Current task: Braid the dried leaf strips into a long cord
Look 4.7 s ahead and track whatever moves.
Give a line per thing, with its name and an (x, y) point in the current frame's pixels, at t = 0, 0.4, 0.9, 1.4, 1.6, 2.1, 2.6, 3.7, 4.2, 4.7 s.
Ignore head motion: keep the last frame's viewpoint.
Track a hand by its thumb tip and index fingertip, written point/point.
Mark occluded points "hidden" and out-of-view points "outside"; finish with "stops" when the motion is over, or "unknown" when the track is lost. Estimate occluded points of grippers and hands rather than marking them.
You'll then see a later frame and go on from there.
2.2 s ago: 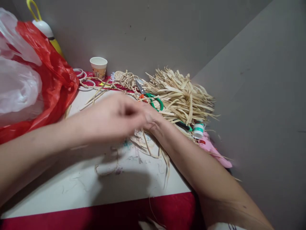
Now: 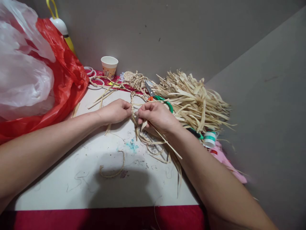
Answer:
left hand: (132, 115)/(129, 118) (133, 113)/(129, 114) (133, 111)/(130, 111) (133, 109)/(129, 108) (132, 109)/(129, 108) (133, 111)/(132, 111) (133, 114)/(133, 115) (133, 117)/(132, 119) (133, 116)/(131, 120) (134, 114)/(133, 117)
right hand: (135, 115)/(139, 117) (133, 116)/(132, 119) (130, 132)/(126, 127) (135, 110)/(135, 112) (135, 119)/(138, 118) (145, 105)/(145, 102) (147, 129)/(151, 134) (144, 109)/(143, 114) (130, 108)/(138, 116) (133, 105)/(138, 108)

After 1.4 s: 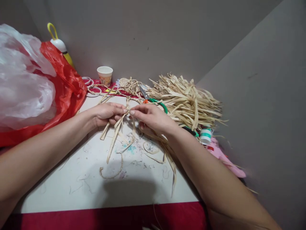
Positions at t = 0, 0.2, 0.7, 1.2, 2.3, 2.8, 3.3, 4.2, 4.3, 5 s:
left hand: (128, 113)/(124, 113) (127, 113)/(124, 113) (128, 115)/(127, 115) (129, 118)/(128, 118) (129, 120)/(128, 123) (129, 120)/(127, 124) (129, 118)/(129, 121) (130, 118)/(127, 121) (130, 117)/(127, 121) (130, 119)/(129, 123)
right hand: (129, 114)/(130, 115) (130, 122)/(133, 121) (138, 108)/(139, 106) (140, 130)/(144, 135) (139, 112)/(139, 117) (126, 113)/(133, 119) (129, 109)/(133, 112) (130, 111)/(131, 114) (130, 121)/(130, 120) (128, 115)/(132, 124)

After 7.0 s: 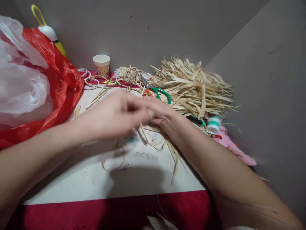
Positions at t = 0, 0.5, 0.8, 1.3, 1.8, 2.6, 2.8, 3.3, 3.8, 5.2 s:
braided leaf cord with loose strip ends: (129, 89) (128, 103) (129, 105) (129, 105) (130, 106) (128, 104) (128, 103) (127, 103) (127, 106) (129, 102)
left hand: (143, 118)/(138, 132) (131, 108)/(132, 112) (130, 110)/(130, 114) (132, 108)/(127, 112) (131, 109)/(128, 115) (129, 104)/(121, 104) (127, 104)/(124, 105) (130, 106)/(125, 107) (125, 109)/(122, 114) (109, 102)/(114, 107)
right hand: (131, 107)/(134, 108) (129, 107)/(133, 111) (130, 111)/(134, 113) (133, 112)/(136, 116) (132, 112)/(136, 116) (137, 131)/(139, 139) (141, 96)/(144, 102) (124, 103)/(132, 111) (127, 110)/(132, 114) (130, 100)/(133, 105)

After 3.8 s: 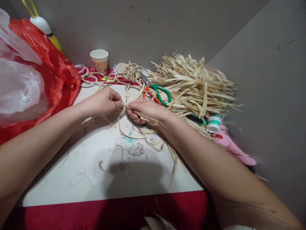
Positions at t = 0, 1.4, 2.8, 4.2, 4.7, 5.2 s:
left hand: (124, 107)/(120, 113) (107, 100)/(112, 105) (128, 106)/(127, 113) (126, 108)/(119, 109) (126, 107)/(122, 109) (124, 110)/(120, 115)
right hand: (126, 108)/(131, 112) (129, 98)/(132, 103) (125, 107)/(128, 113) (121, 126)/(130, 133) (122, 103)/(127, 114) (126, 111)/(131, 114)

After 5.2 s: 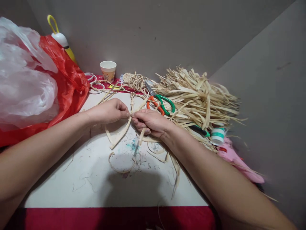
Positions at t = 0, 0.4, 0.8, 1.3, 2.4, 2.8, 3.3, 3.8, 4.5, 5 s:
left hand: (130, 117)/(125, 122) (128, 124)/(125, 128) (131, 141)/(123, 143) (132, 117)/(133, 121) (132, 121)/(126, 122) (130, 120)/(127, 123) (132, 118)/(129, 123) (135, 115)/(129, 117) (134, 119)/(130, 121) (135, 118)/(130, 121)
right hand: (131, 118)/(137, 122) (130, 118)/(138, 122) (131, 116)/(133, 119) (131, 115)/(134, 119) (134, 119)/(140, 125) (134, 122)/(133, 129) (131, 124)/(129, 128) (136, 112)/(144, 126) (145, 100)/(149, 102) (183, 26)/(187, 45)

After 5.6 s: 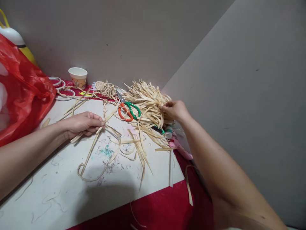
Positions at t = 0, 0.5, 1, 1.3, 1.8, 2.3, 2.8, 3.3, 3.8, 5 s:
single dried leaf strip: hidden hidden (150, 98) (152, 98) (191, 78) (155, 134) (145, 128) (145, 131) (124, 147) (120, 146)
right hand: (161, 108)/(165, 109) (170, 105)/(173, 104) (151, 98)/(150, 97) (152, 95)/(150, 95) (195, 79)/(199, 76) (161, 134)/(157, 136) (140, 114)/(144, 116) (135, 112)/(137, 112) (108, 132)/(114, 133) (111, 129)/(114, 132)

